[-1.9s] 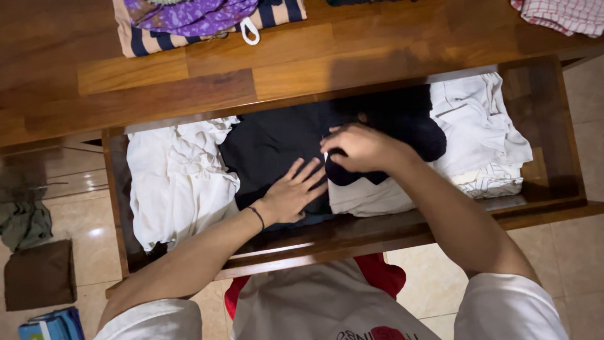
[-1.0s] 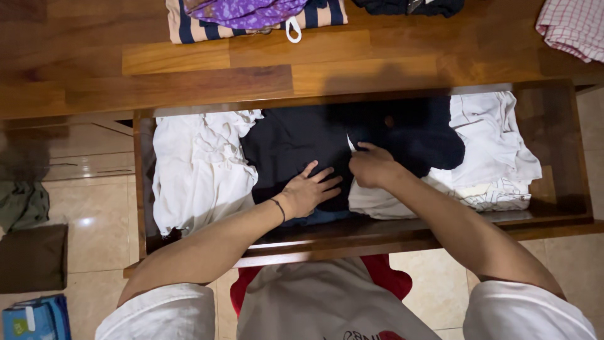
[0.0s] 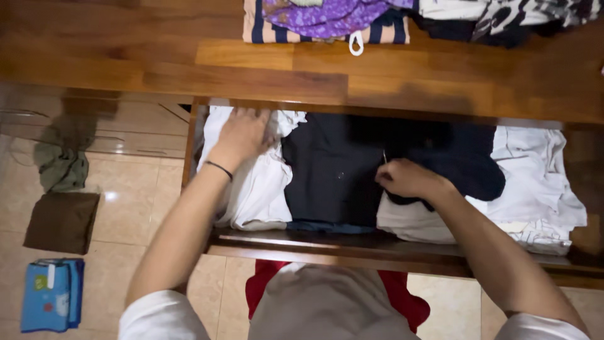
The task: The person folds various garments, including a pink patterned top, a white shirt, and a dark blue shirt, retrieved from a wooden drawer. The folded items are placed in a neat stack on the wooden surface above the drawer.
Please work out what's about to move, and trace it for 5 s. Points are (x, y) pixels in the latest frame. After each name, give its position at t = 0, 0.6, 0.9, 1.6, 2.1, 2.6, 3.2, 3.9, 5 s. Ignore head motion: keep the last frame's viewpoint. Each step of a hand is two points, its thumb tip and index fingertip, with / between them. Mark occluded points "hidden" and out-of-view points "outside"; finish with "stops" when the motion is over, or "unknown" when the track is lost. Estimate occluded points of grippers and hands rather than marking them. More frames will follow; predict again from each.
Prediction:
left hand: (275, 141)/(269, 106) (289, 153)/(282, 118) (319, 160)/(311, 141) (367, 192)/(362, 191) (378, 224)/(377, 221) (387, 243)/(388, 239) (383, 211)/(382, 206) (280, 137)/(273, 128) (346, 195)/(346, 179)
right hand: (379, 181)/(376, 177) (380, 172)/(377, 166) (354, 169)/(353, 159) (318, 212)/(322, 203) (335, 224)/(311, 215) (326, 206)/(323, 208) (331, 203)/(330, 201) (382, 165)/(380, 151) (406, 136)/(404, 123)

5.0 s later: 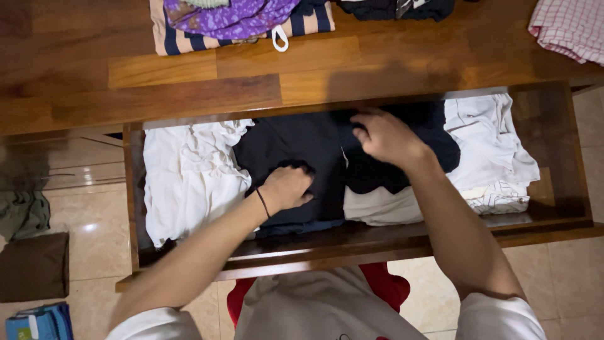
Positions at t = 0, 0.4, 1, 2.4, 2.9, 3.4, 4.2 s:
navy garment with brown button: (396, 161) (396, 161) (396, 161) (396, 161) (396, 161) (405, 138) (399, 150)
black folded garment: (293, 161) (293, 161) (293, 161) (293, 161) (298, 157) (293, 146) (297, 161)
left hand: (309, 198)/(306, 181) (317, 173)/(321, 163) (326, 187)/(334, 168) (318, 169)/(317, 152) (314, 212)/(335, 173) (306, 174)/(306, 151) (311, 218)/(315, 190)
right hand: (355, 132)/(351, 119) (288, 207)/(274, 166) (283, 193)/(278, 172) (351, 103)/(349, 96) (356, 102)/(354, 100) (353, 171)/(352, 169) (387, 122)/(388, 94)

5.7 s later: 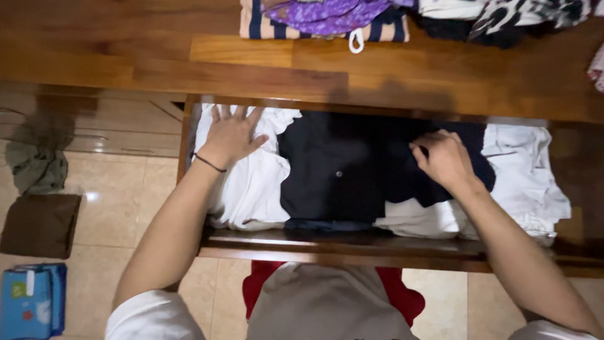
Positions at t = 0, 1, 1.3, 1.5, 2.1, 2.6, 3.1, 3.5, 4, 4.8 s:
navy garment with brown button: (425, 168) (425, 168) (425, 168) (425, 168) (425, 168) (425, 168) (435, 153) (452, 154) stops
left hand: (266, 141)/(260, 105) (265, 152)/(272, 118) (357, 179)/(354, 159) (443, 188)/(441, 184) (446, 181)/(466, 171) (450, 191)/(465, 183) (460, 156)/(469, 136) (440, 186)/(468, 159) (429, 201)/(451, 191) (360, 222)/(374, 215)
right hand: (415, 149)/(416, 146) (391, 163)/(404, 148) (442, 160)/(442, 145) (517, 177)/(511, 161) (539, 190)/(532, 181) (538, 188)/(538, 182) (539, 182)/(541, 178) (541, 176)/(536, 167) (479, 132)/(470, 131) (401, 193)/(384, 151)

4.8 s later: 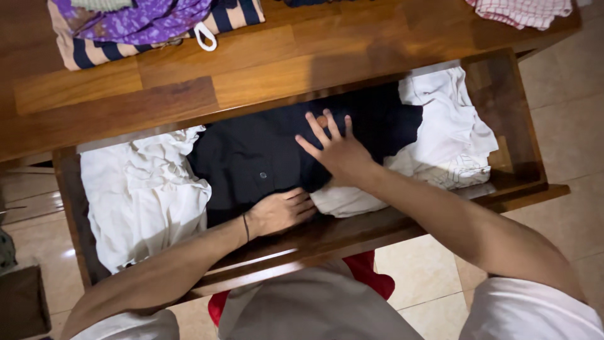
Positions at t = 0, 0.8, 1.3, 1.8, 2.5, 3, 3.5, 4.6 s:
off-white folded garment: (351, 199) (347, 182) (353, 176) (352, 184) (353, 169) (351, 194) (284, 170) (271, 200)
navy garment with brown button: (363, 130) (360, 121) (358, 118) (364, 123) (370, 116) (369, 119) (339, 157) (339, 157)
left hand: (298, 218)/(311, 206) (314, 193)/(340, 175) (319, 182)/(338, 171) (317, 179)/(338, 164) (323, 182)/(338, 169) (325, 213)/(329, 196) (211, 188)/(221, 158) (232, 215)/(226, 204)
right hand: (331, 178)/(300, 140) (329, 116)/(328, 103) (329, 124)/(326, 92) (332, 116)/(316, 93) (348, 103)/(344, 84) (339, 123)/(335, 83) (328, 162)/(298, 136) (269, 213)/(263, 193)

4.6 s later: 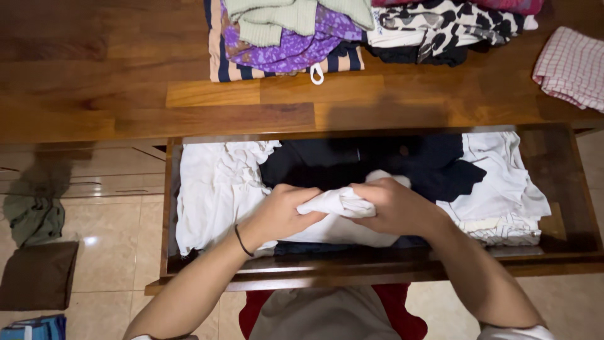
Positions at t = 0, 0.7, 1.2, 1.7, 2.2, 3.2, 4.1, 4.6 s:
off-white folded garment: (340, 212) (349, 179) (323, 165) (321, 178) (349, 175) (300, 199) (362, 217) (330, 163)
left hand: (328, 214)/(322, 205) (275, 184)/(275, 171) (243, 129)/(242, 118) (243, 132)/(239, 128) (287, 172)/(287, 144) (301, 211)/(297, 194) (308, 205)/(316, 185) (261, 144)/(264, 129)
right hand: (354, 220)/(351, 202) (402, 149)/(396, 141) (394, 165)/(385, 139) (377, 173)/(372, 162) (411, 143)/(406, 132) (390, 203)/(384, 148) (374, 211)/(355, 188) (439, 186)/(392, 143)

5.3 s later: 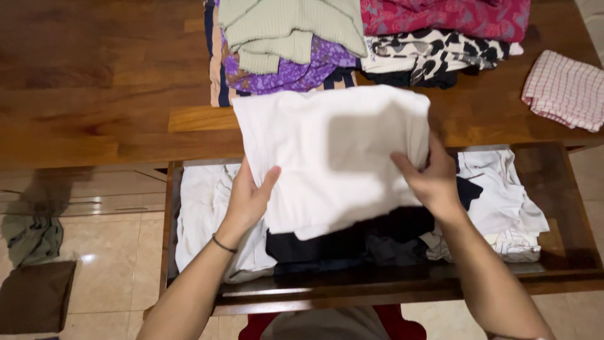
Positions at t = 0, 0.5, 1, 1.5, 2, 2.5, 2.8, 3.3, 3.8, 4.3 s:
off-white folded garment: (332, 159) (329, 159) (321, 155) (336, 151) (340, 146) (335, 145) (337, 145) (365, 149) (372, 155) (355, 152)
left hand: (277, 168)/(266, 141) (271, 163)/(249, 138) (325, 149)/(310, 111) (310, 143)/(296, 112) (298, 138)/(279, 114) (293, 145)/(247, 126) (290, 144)/(264, 137) (295, 138)/(276, 130) (318, 174)/(309, 149) (293, 151)/(287, 133)
right hand: (395, 156)/(416, 128) (296, 170)/(297, 126) (311, 157)/(303, 124) (390, 126)/(398, 98) (387, 138)/(408, 113) (381, 155)/(400, 142) (383, 154)/(400, 138) (412, 157)/(421, 121) (419, 140)/(421, 119) (412, 149)/(409, 132)

